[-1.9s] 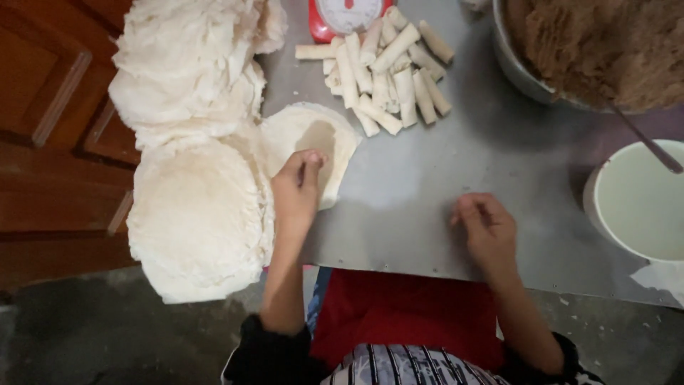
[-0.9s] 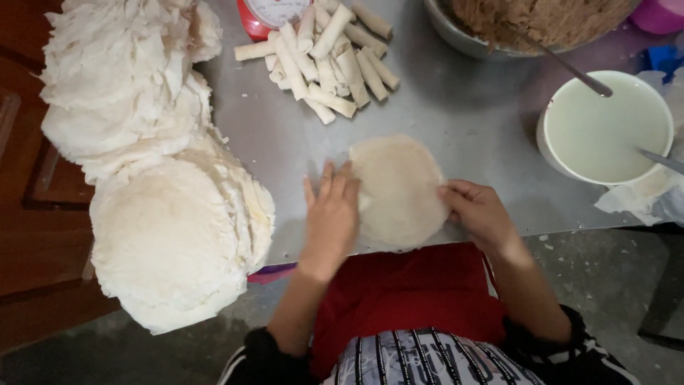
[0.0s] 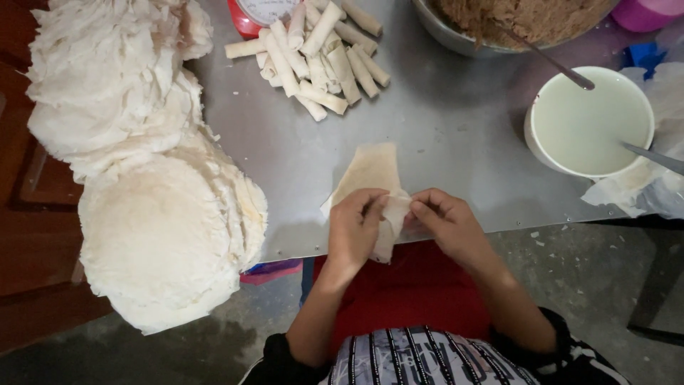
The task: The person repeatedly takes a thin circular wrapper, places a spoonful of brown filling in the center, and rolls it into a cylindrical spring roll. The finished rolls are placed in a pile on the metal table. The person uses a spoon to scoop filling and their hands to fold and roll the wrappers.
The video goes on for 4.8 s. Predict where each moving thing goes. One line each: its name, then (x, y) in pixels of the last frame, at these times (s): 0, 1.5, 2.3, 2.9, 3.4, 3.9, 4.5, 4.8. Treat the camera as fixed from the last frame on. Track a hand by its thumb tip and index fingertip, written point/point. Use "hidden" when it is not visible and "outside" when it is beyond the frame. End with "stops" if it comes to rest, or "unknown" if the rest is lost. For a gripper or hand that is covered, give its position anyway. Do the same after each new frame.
thin round spring roll wrapper: (372, 190) (370, 196) (526, 120) (404, 161) (397, 175) (413, 188) stops
thin round spring roll wrapper: hidden hidden (303, 209) (258, 170) stops
left hand: (385, 194)/(390, 192) (344, 196)/(352, 191) (299, 225)/(314, 220) (375, 179)/(391, 169) (401, 211)/(401, 214) (401, 226)/(393, 223) (410, 232)/(405, 230) (411, 232)/(408, 230)
right hand: (412, 205)/(403, 204) (390, 173)/(388, 180) (553, 131)/(540, 100) (446, 185)/(435, 178) unknown

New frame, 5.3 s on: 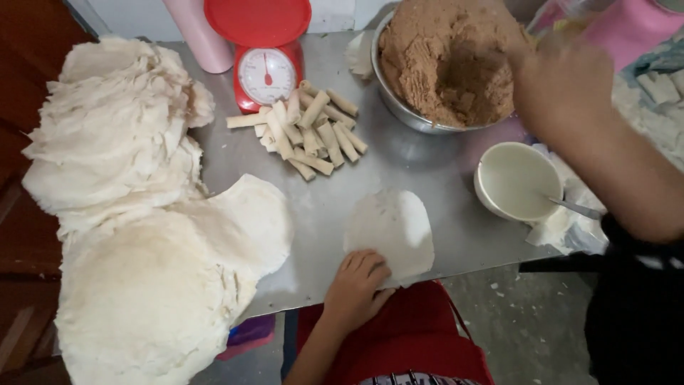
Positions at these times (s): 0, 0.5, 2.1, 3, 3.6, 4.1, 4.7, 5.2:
thin round spring roll wrapper: (390, 233) (390, 233) (388, 220) (375, 221) (375, 218) (373, 217) (375, 216) (383, 209)
metal fork: (485, 116) (492, 93) hidden hidden (474, 119) stops
left hand: (392, 289)/(388, 275) (392, 281)/(390, 272) (370, 213)/(366, 211) (350, 252)/(354, 250) (365, 255)/(376, 239) (367, 244)/(371, 242) (363, 221)/(367, 218) (379, 218)/(377, 190)
right hand: (529, 76)/(518, 64) (521, 116)/(514, 116) unknown

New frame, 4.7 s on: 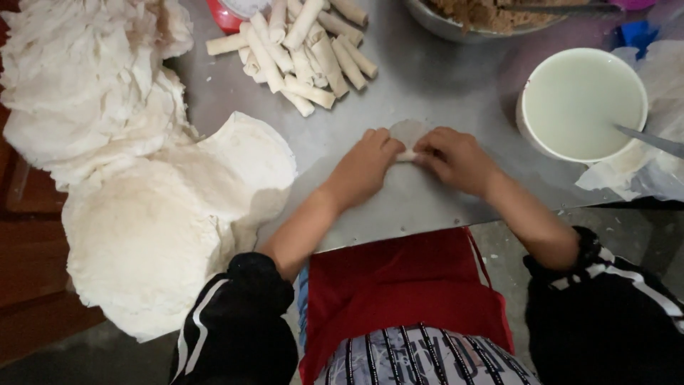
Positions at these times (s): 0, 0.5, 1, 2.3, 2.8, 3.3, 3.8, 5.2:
thin round spring roll wrapper: (407, 150) (417, 140) (418, 110) hidden hidden hidden hidden hidden
thin round spring roll wrapper: (248, 164) (248, 164) (248, 164) (354, 138) (374, 164) (366, 170) (379, 169) (351, 161)
left hand: (392, 156)/(398, 152) (412, 151)/(411, 117) (392, 123)/(408, 97) (360, 168)/(366, 160) (367, 204)/(385, 192) (387, 178)/(381, 160) (411, 197)/(399, 188) (380, 181)/(375, 175)
right hand: (416, 155)/(421, 155) (422, 137)/(423, 137) (426, 100)/(425, 103) (443, 128)/(415, 133) (412, 176)/(413, 138) (409, 152)/(396, 159) (451, 150)/(451, 149) (392, 175)/(394, 158)

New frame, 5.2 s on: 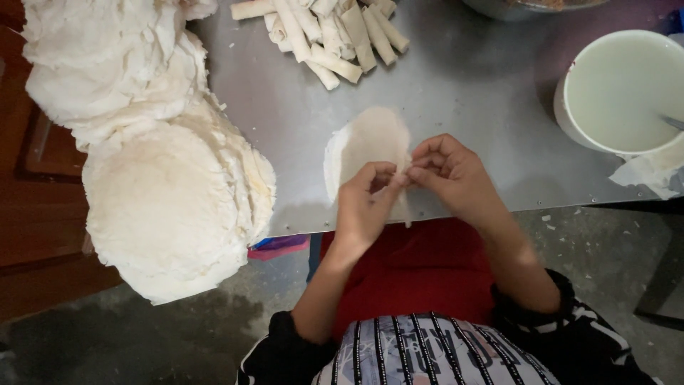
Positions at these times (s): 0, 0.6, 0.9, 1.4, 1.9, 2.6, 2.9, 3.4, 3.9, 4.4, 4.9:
thin round spring roll wrapper: (372, 155) (395, 156) (405, 165) (412, 186) (408, 200) (423, 181) (435, 201) (432, 165) (479, 154) (433, 191) (438, 164)
torn white spring roll wrapper: hidden hidden hidden hidden hidden hidden hidden hidden (363, 169) (274, 155) (274, 155)
left hand: (401, 178)/(396, 171) (346, 161)/(348, 161) (363, 157)/(372, 156) (360, 175)/(369, 169) (375, 169)/(384, 154) (370, 163)/(378, 173) (411, 159)/(403, 171) (397, 154)/(387, 178) (342, 118)/(336, 133) (391, 178)/(386, 163) (423, 218)/(444, 201)
right hand: (413, 172)/(416, 155) (439, 150)/(431, 147) (436, 160)/(424, 164) (455, 155)/(436, 141) (431, 175)/(415, 150) (488, 116)/(488, 114) (433, 154)/(433, 151) (446, 137)/(466, 148) (490, 103)/(497, 141) (480, 151)/(453, 151) (530, 143)/(518, 120)

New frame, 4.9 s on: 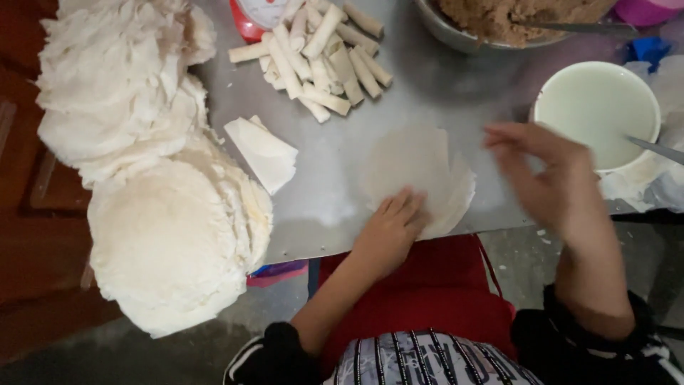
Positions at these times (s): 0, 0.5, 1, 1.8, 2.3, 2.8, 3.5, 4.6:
thin round spring roll wrapper: (420, 179) (432, 177) (460, 92) (423, 206) (423, 206) (423, 206) (423, 206) (418, 173)
metal fork: (577, 27) (577, 27) (577, 27) (577, 27) (562, 47) (519, 126) (461, 230) (570, 68)
left hand: (410, 231)/(428, 213) (434, 219)/(439, 200) (435, 143)/(462, 107) (416, 256)/(434, 231) (413, 255)/(437, 230) (414, 257)/(436, 230) (415, 253)/(428, 232) (414, 210)/(413, 213)
right hand: (495, 155)/(482, 134) (489, 275)/(462, 240) (563, 186)/(566, 149) (438, 139)/(458, 120) (578, 57)/(573, 48) (587, 6)/(578, 17) (506, 224)/(485, 222) (441, 217)/(433, 212)

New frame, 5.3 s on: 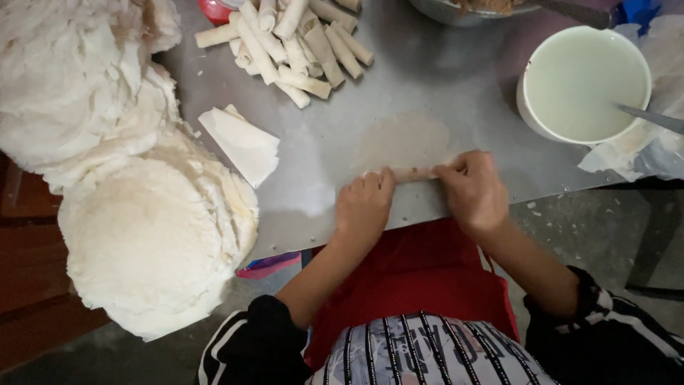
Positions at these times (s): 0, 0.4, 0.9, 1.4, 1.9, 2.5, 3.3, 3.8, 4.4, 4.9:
thin round spring roll wrapper: (406, 155) (403, 148) (404, 157) (408, 159) (408, 159) (408, 159) (408, 159) (409, 160) (402, 154) (408, 139)
left hand: (380, 183)/(383, 174) (397, 191)/(403, 173) (391, 162)/(394, 159) (389, 179)/(405, 171) (397, 186)/(406, 174) (390, 189)/(408, 175) (396, 192)/(403, 177) (388, 186)/(395, 178) (392, 148)/(394, 149) (412, 150)/(397, 108)
right hand: (426, 169)/(443, 186) (421, 186)/(407, 176) (409, 164)/(408, 159) (524, 134)/(543, 100) (408, 156)/(394, 136) (467, 129)/(467, 98) (413, 143)/(402, 117) (423, 172)/(417, 160) (410, 157)/(410, 154) (411, 131)/(408, 132)

